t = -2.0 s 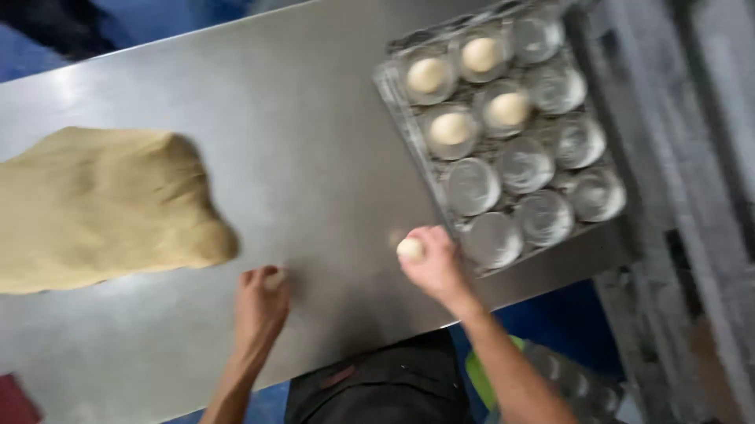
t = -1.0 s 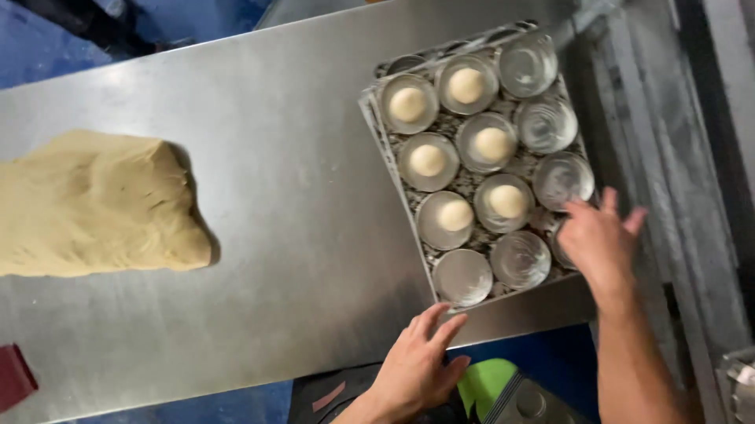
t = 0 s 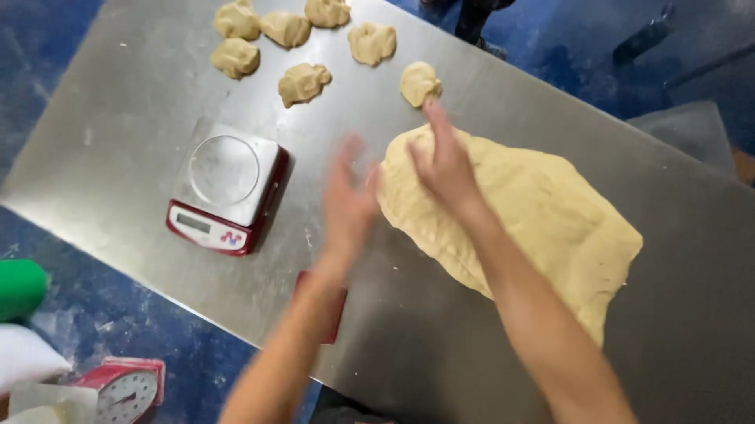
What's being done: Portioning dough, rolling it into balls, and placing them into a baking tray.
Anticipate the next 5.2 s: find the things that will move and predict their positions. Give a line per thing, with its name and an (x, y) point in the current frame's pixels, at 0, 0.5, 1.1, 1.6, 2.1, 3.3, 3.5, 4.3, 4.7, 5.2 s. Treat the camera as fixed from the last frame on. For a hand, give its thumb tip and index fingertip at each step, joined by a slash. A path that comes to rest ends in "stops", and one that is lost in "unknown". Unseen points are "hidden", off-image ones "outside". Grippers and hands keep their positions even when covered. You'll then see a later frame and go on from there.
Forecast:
small dough portion: (303, 82) (371, 141) (570, 384) (555, 396) (541, 408) (545, 387) (546, 384) (552, 397) (552, 386) hidden
small dough portion: (420, 84) (466, 116) outside outside outside outside outside outside outside outside
left hand: (375, 168)/(352, 137) (371, 135)/(372, 130) (591, 405)/(600, 375) (591, 399)/(601, 377) outside outside/(623, 408) (565, 398)/(575, 378) (573, 408)/(577, 397) (572, 401)/(578, 383) (601, 407)/(612, 394)
right hand: (411, 140)/(428, 101) (464, 116)/(472, 100) outside (611, 402)/(642, 396) outside outside outside outside outside outside

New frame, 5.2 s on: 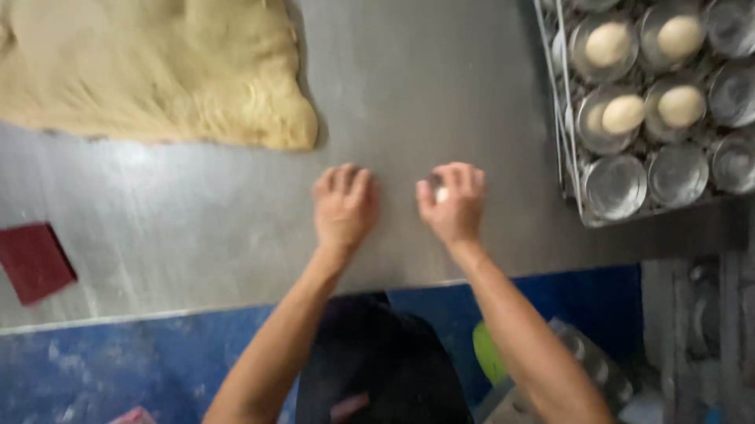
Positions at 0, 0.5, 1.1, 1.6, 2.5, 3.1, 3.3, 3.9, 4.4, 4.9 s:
smooth dough ball: (623, 114) (623, 114) (623, 114) (623, 114) (623, 114) (623, 114) (623, 114) (599, 111) (573, 110) hidden
small dough portion: hidden hidden hidden hidden (325, 196) (446, 195) (487, 195) (612, 195) stops
small dough portion: (442, 193) (456, 224) (474, 189) (447, 199) (486, 199) (674, 192) (667, 170) (673, 182) stops
left hand: (373, 197)/(368, 180) (392, 238)/(389, 216) (364, 184)/(358, 173) (375, 189)/(369, 173) (350, 210)/(333, 172) (567, 224)/(594, 194) (594, 216)/(618, 189) (636, 341)/(643, 330) (458, 351)/(462, 339) (83, 305)/(45, 259)
right hand: (431, 188)/(444, 181) (433, 226)/(439, 216) (457, 179)/(468, 176) (426, 191)/(439, 181) (471, 203)/(508, 174) (652, 193)/(682, 176) (643, 177)/(664, 156) (583, 121)/(600, 103) (559, 113)/(582, 101) (208, 81)/(212, 50)

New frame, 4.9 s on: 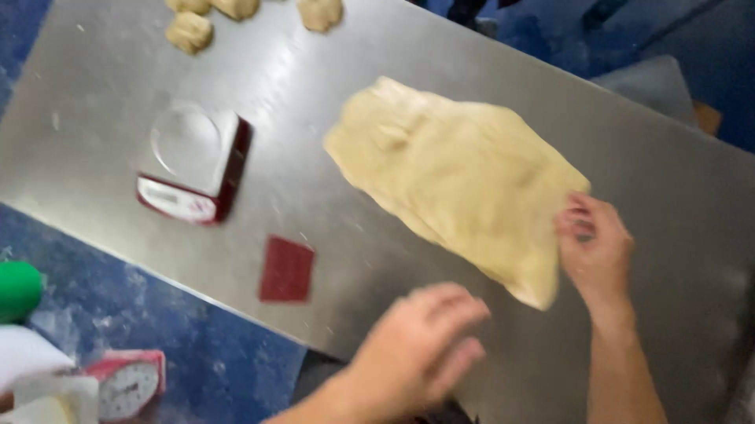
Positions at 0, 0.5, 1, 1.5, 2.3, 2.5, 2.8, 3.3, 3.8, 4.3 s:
small dough portion: (236, 6) (250, 50) (308, 155) (530, 366) (541, 367) (544, 352) (519, 363) (530, 346) hidden hidden
small dough portion: (320, 12) (343, 49) (363, 190) (598, 407) (593, 399) (649, 413) outside (645, 408) (630, 383) (635, 390)
left hand: (475, 355)/(480, 312) (299, 58)/(267, 22) (304, 162)/(301, 147) (520, 391)/(532, 371) (556, 398)/(568, 377) (560, 357)/(559, 328) (521, 378)/(531, 359) (540, 350)/(547, 326) (569, 347)/(569, 321) (572, 365)/(586, 344)
right hand: (561, 215)/(575, 197) (332, 66)/(358, 12) (361, 197)/(365, 187) (577, 407)/(603, 400) (569, 394)/(575, 385) (641, 388)/(660, 393) (602, 421)/(615, 421) (638, 388)/(654, 393) (605, 360)/(620, 361) (583, 360)/(598, 363)

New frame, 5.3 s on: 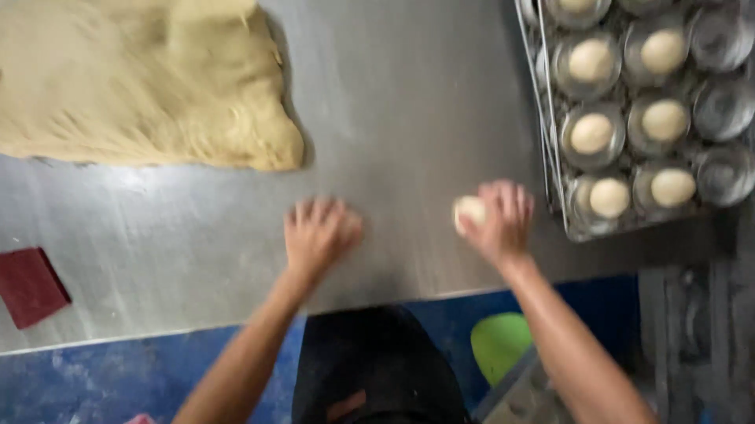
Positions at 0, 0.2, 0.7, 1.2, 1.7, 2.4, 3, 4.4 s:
small dough portion: (350, 224) (350, 224) (349, 224) (348, 224) (342, 212) (333, 196) (331, 213) outside
small dough portion: (470, 213) (463, 216) (446, 223) (474, 226) (466, 194) (465, 208) (598, 147) outside
left hand: (354, 223)/(346, 207) (391, 201)/(386, 182) (370, 233)/(372, 214) (356, 231)/(353, 212) (345, 182)/(344, 171) (322, 223)/(286, 195) (344, 216)/(333, 205) (538, 243)/(529, 208)
right hand: (458, 214)/(480, 196) (411, 198)/(424, 186) (429, 235)/(431, 224) (462, 229)/(478, 211) (450, 183)/(460, 180) (454, 225)/(476, 195) (563, 165)/(576, 139) outside

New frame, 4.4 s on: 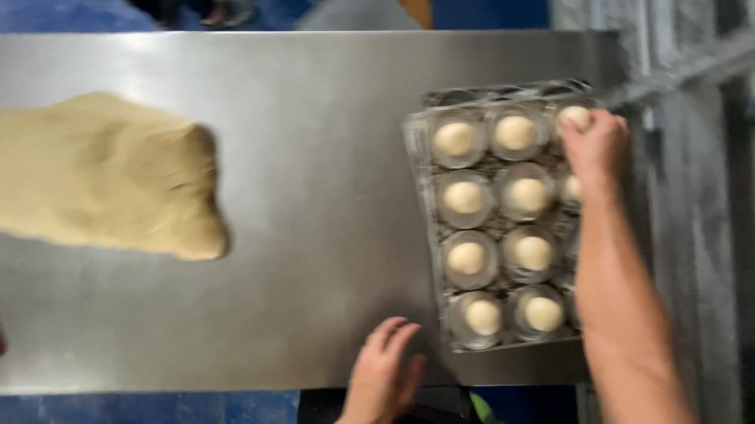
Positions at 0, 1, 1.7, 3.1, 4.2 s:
small dough portion: (574, 120) hidden hidden (627, 165) (627, 165)
small dough portion: hidden outside outside (287, 324) hidden
small dough portion: hidden hidden outside (372, 317) (400, 292)
left hand: (415, 358)/(408, 325) (23, 390)/(22, 372) outside (335, 342)/(336, 316) (337, 301)/(330, 281)
right hand: (566, 121)/(588, 116) (40, 241)/(48, 222) outside (349, 330)/(364, 312) (382, 276)/(400, 265)

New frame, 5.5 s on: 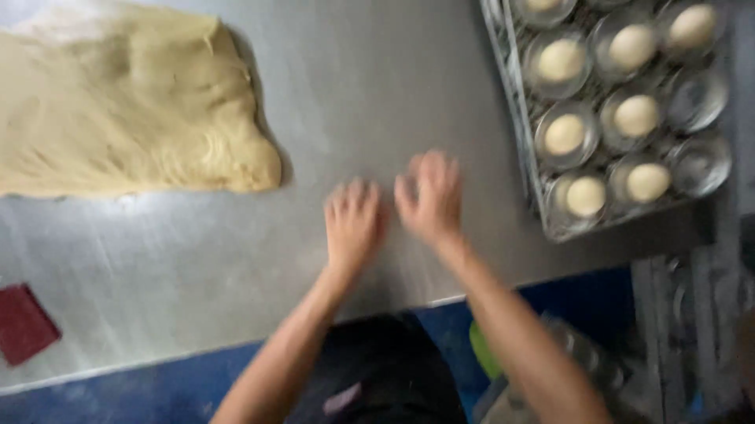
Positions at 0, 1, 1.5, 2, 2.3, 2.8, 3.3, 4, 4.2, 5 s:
small dough portion: hidden (340, 227) hidden hidden hidden hidden (348, 237) (349, 238) (350, 238) hidden
small dough portion: hidden (457, 209) (438, 192) (424, 206) (440, 203) (425, 221) (449, 226) (451, 227) (450, 227) (424, 228)
left hand: (378, 209)/(373, 190) (347, 231)/(343, 217) (355, 203)/(356, 182) (385, 221)/(380, 198) (358, 209)/(357, 192) (382, 222)/(378, 203) (366, 251)/(362, 226) (359, 257)/(355, 226) (358, 260)/(357, 232) (387, 244)/(388, 224)
right hand: (402, 186)/(415, 174) (444, 200)/(457, 191) (415, 185)/(425, 182) (402, 207)/(413, 196) (419, 197)/(430, 190) (406, 224)/(418, 213) (432, 238)/(449, 212) (486, 222)/(487, 221) (451, 244)/(460, 226) (402, 239)/(410, 216)

